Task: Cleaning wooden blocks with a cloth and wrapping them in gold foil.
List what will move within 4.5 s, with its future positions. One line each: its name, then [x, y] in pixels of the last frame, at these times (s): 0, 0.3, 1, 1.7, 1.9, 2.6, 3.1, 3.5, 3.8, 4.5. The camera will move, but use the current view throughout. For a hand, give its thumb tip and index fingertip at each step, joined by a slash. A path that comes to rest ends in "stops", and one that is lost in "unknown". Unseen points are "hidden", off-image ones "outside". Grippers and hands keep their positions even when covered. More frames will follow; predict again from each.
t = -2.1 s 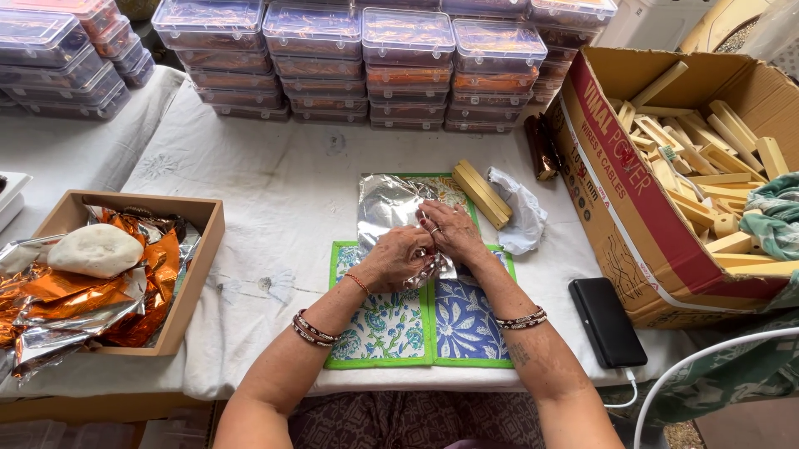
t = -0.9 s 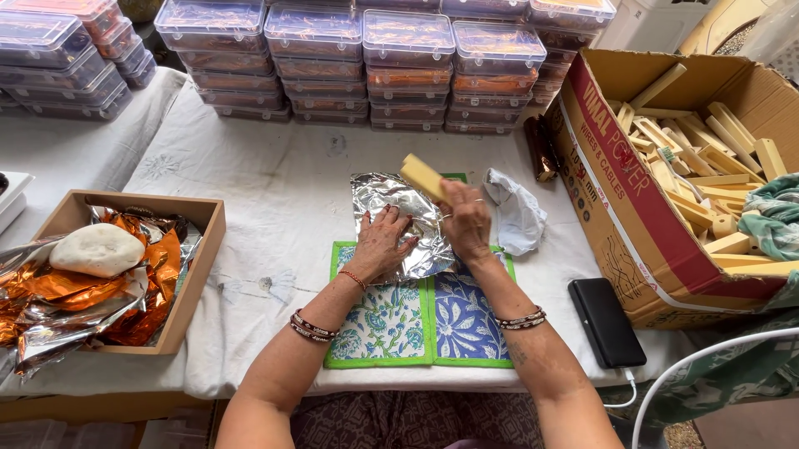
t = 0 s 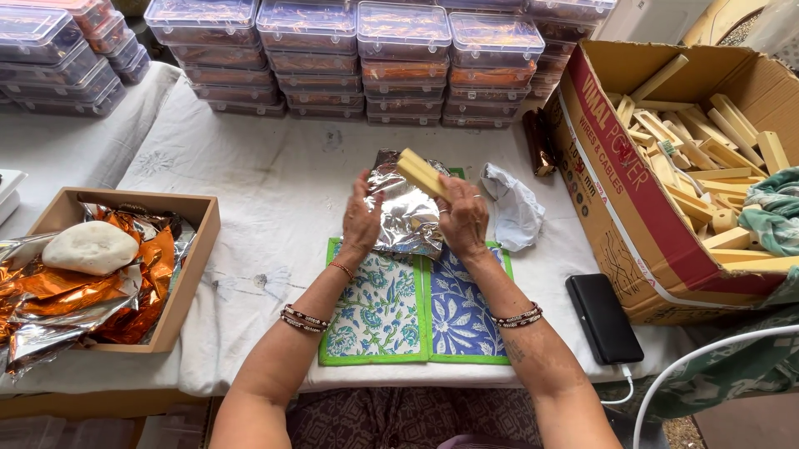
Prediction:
gold and silver foil sheet: [404, 210] [406, 194] [406, 189] [407, 192] [406, 193] [406, 198] [412, 197] [417, 195] [418, 196] [412, 199]
pale wooden block bundle: [426, 176] [392, 220] [407, 222] [393, 217] hidden hidden hidden hidden hidden hidden
left hand: [391, 195]/[377, 185] [377, 202]/[374, 184] [398, 244]/[398, 236] [382, 229]/[388, 217] [387, 221]/[391, 214] [382, 208]/[379, 208] [382, 202]/[378, 192] [403, 228]/[404, 212] [394, 227]/[402, 208] [395, 212]/[401, 210]
right hand: [440, 194]/[445, 176] [407, 237]/[397, 211] [407, 237]/[400, 212] [420, 230]/[409, 212] [421, 220]/[418, 212] [434, 207]/[437, 210] [447, 201]/[450, 198] [450, 201]/[452, 198] [462, 192]/[465, 186] [426, 213]/[426, 213]

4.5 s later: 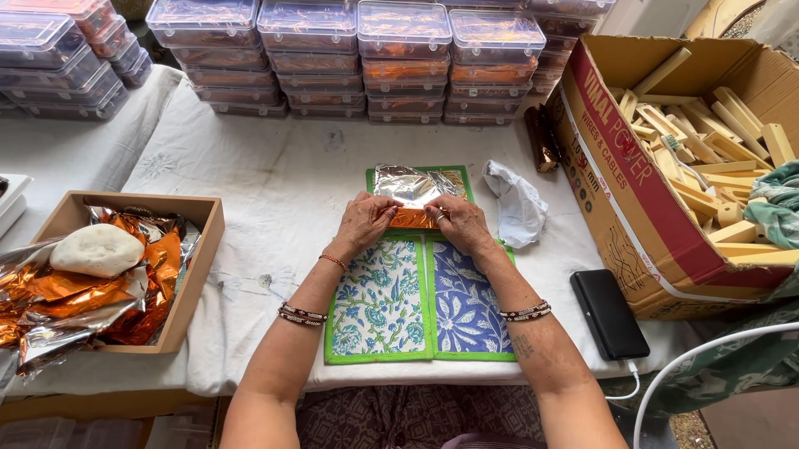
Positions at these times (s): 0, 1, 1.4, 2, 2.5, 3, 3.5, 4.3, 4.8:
gold and silver foil sheet: [413, 197] [410, 200] [406, 205] [404, 205] [406, 210] stops
left hand: [396, 210]/[402, 208] [391, 227]/[390, 202] [389, 211]/[387, 209] [393, 226]/[392, 207] [391, 214]/[388, 205] [391, 209]/[389, 203] [393, 219]/[391, 206] [394, 226]/[391, 205] [386, 209]/[385, 202]

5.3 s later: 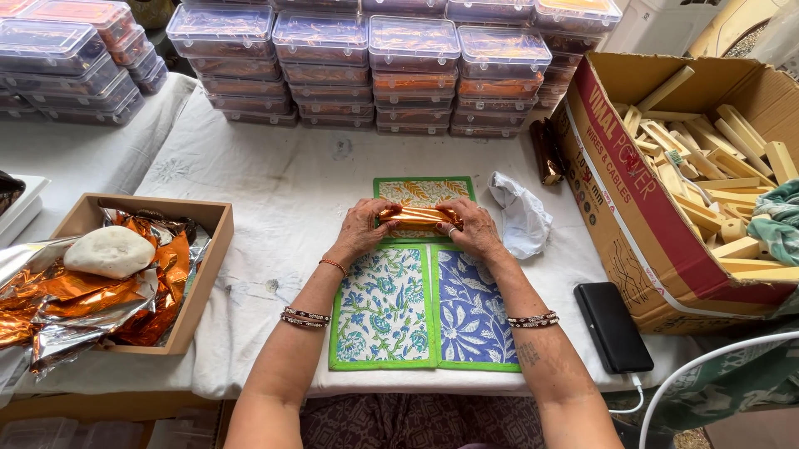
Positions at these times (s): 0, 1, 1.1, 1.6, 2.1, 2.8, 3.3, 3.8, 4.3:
left hand: [397, 224]/[397, 209] [399, 234]/[398, 217] [394, 228]/[398, 215] [387, 221]/[393, 210] [387, 221]/[394, 212] [369, 190]/[366, 188] [399, 216]/[393, 191] [387, 221]/[391, 217] [384, 219]/[388, 217]
right hand: [438, 227]/[438, 207] [470, 213]/[460, 203] [461, 222]/[455, 202] [462, 221]/[458, 214] [469, 198]/[463, 175] [457, 230]/[439, 206] [461, 231]/[441, 207] [461, 224]/[447, 216] [456, 225]/[460, 224]

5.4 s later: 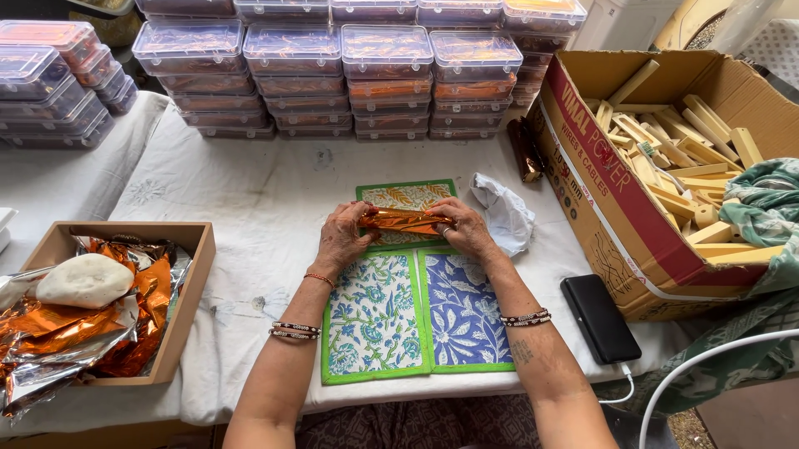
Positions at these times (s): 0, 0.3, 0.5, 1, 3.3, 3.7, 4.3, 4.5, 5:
gold and silver foil sheet: [406, 222] [405, 219] [405, 219] [422, 182] [507, 151] stops
left hand: [373, 231]/[373, 213] [370, 229]/[374, 209] [372, 227]/[374, 208] [374, 224]/[368, 195] [382, 232]/[381, 220] stops
right hand: [438, 228]/[428, 212] [437, 224]/[432, 210] [430, 235]/[431, 207] [453, 210]/[455, 187] [562, 424]/[579, 414] [526, 440]/[538, 424] [428, 261]/[434, 230] [416, 214]/[424, 188] [413, 234]/[421, 210]

